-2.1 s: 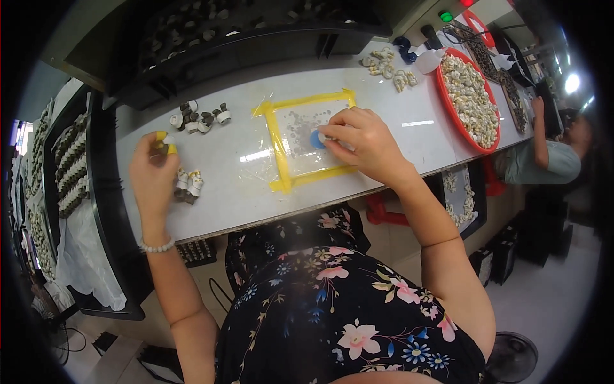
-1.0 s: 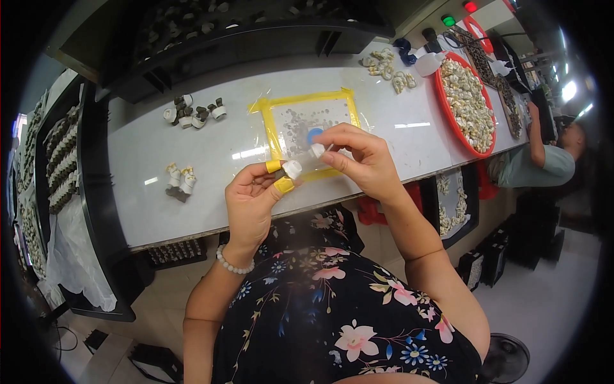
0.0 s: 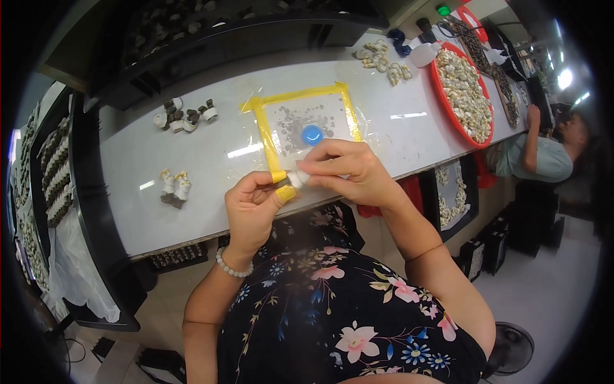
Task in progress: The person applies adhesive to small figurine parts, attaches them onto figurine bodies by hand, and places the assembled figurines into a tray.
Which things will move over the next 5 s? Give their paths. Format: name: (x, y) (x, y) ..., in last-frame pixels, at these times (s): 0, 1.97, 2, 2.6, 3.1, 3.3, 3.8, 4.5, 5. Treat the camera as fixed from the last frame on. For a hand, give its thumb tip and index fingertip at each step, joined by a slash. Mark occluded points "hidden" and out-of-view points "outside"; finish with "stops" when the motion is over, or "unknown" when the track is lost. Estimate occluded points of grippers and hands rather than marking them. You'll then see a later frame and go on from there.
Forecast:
brown and white figurine body: (291, 180) (192, 203) stops
white and yellow figurine top: (304, 175) (197, 187) stops
brown and white figurine body: (178, 125) (179, 138) (179, 139) (271, 179) (282, 175) (281, 174) (286, 178) (285, 188) (217, 216)
white and yellow figurine top: hidden (315, 134) (316, 134) (313, 136) (320, 140) (320, 148) (315, 165) (299, 185) (217, 203)
left hand: (284, 191)/(281, 176) (179, 150)/(176, 129) (179, 150)/(175, 130) (265, 185)/(266, 161) (280, 186)/(273, 162) (281, 185)/(271, 162) (284, 190)/(276, 167) (284, 196)/(282, 179) (229, 222)/(224, 214)
right hand: (312, 181)/(300, 166) (324, 139)/(315, 125) (324, 139)/(315, 125) (321, 138)/(314, 127) (323, 146)/(316, 128) (323, 155)/(314, 136) (319, 177)/(310, 156) (311, 189)/(298, 171) (318, 175)/(304, 152)

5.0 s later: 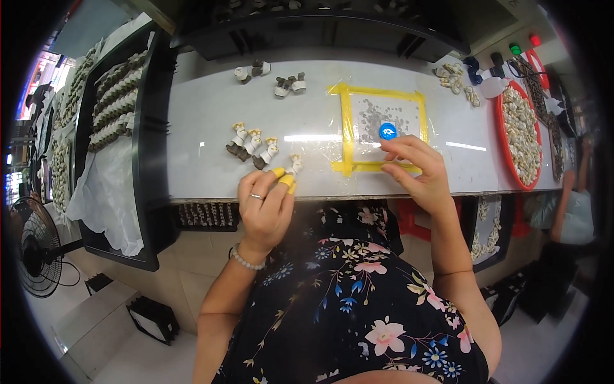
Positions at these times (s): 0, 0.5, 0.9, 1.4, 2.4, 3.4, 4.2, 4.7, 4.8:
brown and white figurine body: (289, 176) (274, 162) (270, 158) (270, 159) (270, 159) (270, 159) (262, 158) hidden hidden
white and yellow figurine top: (296, 162) (283, 148) (276, 144) (275, 147) (275, 147) (275, 147) (270, 145) hidden hidden
left hand: (288, 190)/(288, 179) (278, 171)/(260, 158) (275, 165)/(238, 138) (272, 175)/(250, 158) (250, 179)/(230, 151) (263, 175)/(241, 152) (260, 169)/(237, 138) (261, 165)/(241, 133) (264, 161)/(244, 130)
right hand: (387, 169)/(382, 143) (413, 165)/(413, 147) stops

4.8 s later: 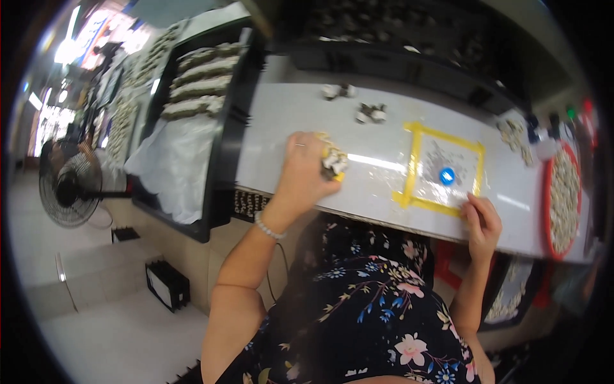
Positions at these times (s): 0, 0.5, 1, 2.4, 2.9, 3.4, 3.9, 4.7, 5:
white plastic glue bottle: (546, 149) (546, 149) (546, 149) (546, 149) (546, 149) (546, 149) (546, 149) (553, 156) (500, 192)
bunch of assembled chef figurines: (331, 158) (187, 138) (207, 128) (208, 129) (202, 131) (202, 131) hidden hidden hidden
brown and white figurine body: (365, 114) (365, 114) (365, 114) (365, 114) (365, 114) (365, 114) hidden hidden (355, 146)
brown and white figurine body: (378, 114) (378, 114) (378, 114) (378, 114) (378, 114) (378, 114) (376, 116) (374, 119) (371, 143)
brown and white figurine body: (331, 92) (331, 92) (331, 92) (331, 92) (331, 92) (331, 92) hidden hidden (343, 125)
left hand: (331, 175)/(321, 143) (217, 155)/(188, 132) (227, 130)/(206, 123) (222, 127)/(213, 127) (205, 144)/(199, 133) (192, 146)/(186, 124) (355, 115)/(338, 87) (365, 127)/(363, 108) (358, 155)/(357, 127)
right hand: (468, 208)/(468, 196) (469, 204)/(468, 194) (472, 200)/(470, 189) (471, 201)/(469, 191) (471, 203)/(469, 194) (472, 206)/(470, 195) (554, 206)/(558, 202) (547, 151)/(554, 148) (494, 197)/(497, 180)

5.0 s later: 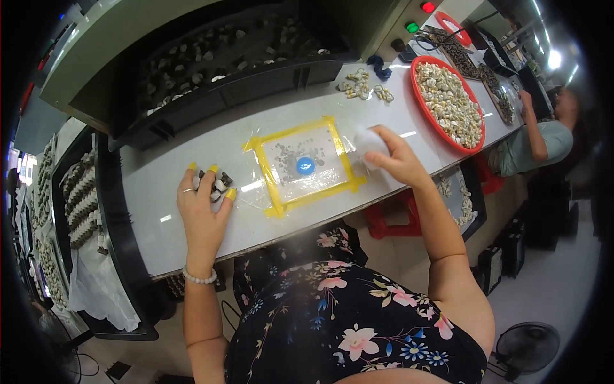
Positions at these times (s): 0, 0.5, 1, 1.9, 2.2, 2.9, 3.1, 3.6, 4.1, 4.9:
white plastic glue bottle: (369, 145) (349, 167) (348, 165) (408, 82) (401, 80) stops
brown and white figurine body: (215, 192) (215, 194) (215, 194) (215, 194) (215, 194) (215, 194) (215, 194) (215, 194) (216, 199) (245, 212)
bunch of white and yellow figurine tops: (356, 84) (356, 84) (356, 84) (356, 84) (356, 84) (347, 87) (359, 108) (366, 123) stops
white and yellow figurine top: hidden hidden hidden hidden hidden hidden hidden (333, 167) (335, 167) (308, 166)
left hand: (225, 196)/(210, 173) (221, 212)/(192, 193) (224, 210)/(195, 191) (218, 211)/(190, 192) (216, 211)/(190, 193) (208, 210)/(185, 193) (216, 205)/(197, 190) (224, 206)/(214, 188) (225, 204)/(210, 187) (251, 220)/(242, 203)
right hand: (367, 152)/(364, 136) (346, 178)/(350, 160) (346, 176)/(349, 159) (402, 81)/(406, 75) (393, 80)/(406, 74) (339, 101)/(344, 80) (350, 120)/(350, 105) (337, 173)/(333, 156) (342, 174)/(337, 159) (316, 170)/(309, 163)

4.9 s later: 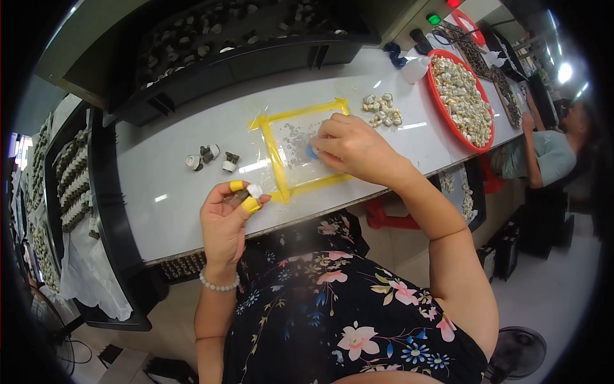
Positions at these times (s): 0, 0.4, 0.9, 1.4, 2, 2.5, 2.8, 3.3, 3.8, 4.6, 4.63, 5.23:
brown and white figurine body: (248, 194) (284, 175) (291, 176) (294, 179) (242, 201) (208, 204) (188, 205) stops
brown and white figurine body: (230, 162) (230, 162) (230, 162) (230, 162) (230, 162) (230, 162) (228, 158) (263, 177) (269, 184) (289, 178) (290, 177) (298, 181)
white and yellow figurine top: (318, 149) (317, 146) (316, 147) (307, 171) (252, 190) (211, 191) (186, 192) stops
white and yellow figurine top: hidden hidden hidden hidden hidden (365, 127) (355, 144) (344, 151) (334, 150) (319, 144) (319, 145) (311, 174)
left hand: (252, 203)/(244, 184) (285, 187)/(278, 171) (290, 187)/(284, 171) (291, 189)/(286, 173) (245, 212)/(235, 197) (209, 198)/(191, 180) (237, 170)/(236, 154) (250, 176)/(257, 162) (258, 180)/(259, 165) (284, 187)/(283, 166) (285, 188)/(285, 167) (295, 191)/(293, 174)
right hand: (324, 153)/(318, 145) (326, 150)/(318, 141) (326, 154)/(318, 142) (317, 178)/(305, 161) (355, 148)/(353, 138) (374, 127)/(374, 123) (365, 142)/(360, 135) (354, 154)/(346, 140) (339, 158)/(335, 143) (323, 152)/(320, 138) (323, 152)/(319, 138) (317, 179)/(310, 165)

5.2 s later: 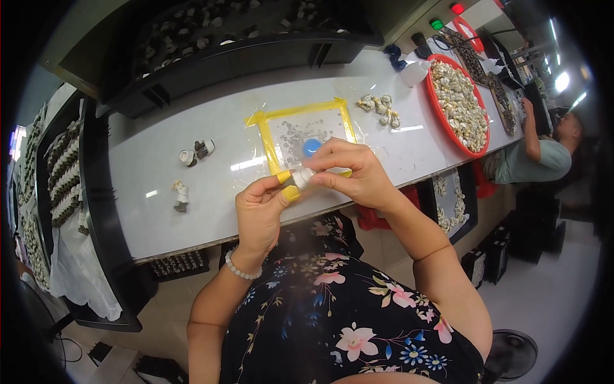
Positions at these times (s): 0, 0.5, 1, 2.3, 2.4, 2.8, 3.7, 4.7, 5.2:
brown and white figurine body: (295, 180) (248, 206) (190, 207) (190, 207) (190, 207) (190, 207) (190, 207) (190, 207) hidden
brown and white figurine body: (188, 157) (188, 157) (188, 157) (248, 182) (254, 181) (285, 177) (296, 185) (204, 207) (201, 212)
white and yellow figurine top: (308, 174) (255, 193) (195, 192) (193, 192) (193, 192) (193, 192) (193, 192) (193, 192) hidden
white and yellow figurine top: hidden hidden hidden (317, 147) (315, 148) (316, 146) (309, 176) (208, 192) (207, 197)
white and yellow figurine top: hidden hidden hidden (396, 123) (396, 123) (396, 123) (396, 123) (394, 122) (346, 148)
left hand: (291, 190)/(289, 173) (251, 217)/(245, 206) (197, 218)/(182, 209) (251, 193)/(250, 173) (258, 191)/(255, 174) (283, 185)/(276, 160) (289, 192)/(290, 178) (212, 218)/(197, 211) (207, 157)/(205, 136)
right hand: (315, 180)/(308, 165) (367, 141)/(366, 132) (382, 133)/(384, 122) (325, 152)/(318, 142) (323, 152)/(316, 143) (323, 151)/(314, 138) (318, 184)/(306, 167) (397, 133)/(397, 119) (351, 153)/(344, 138)

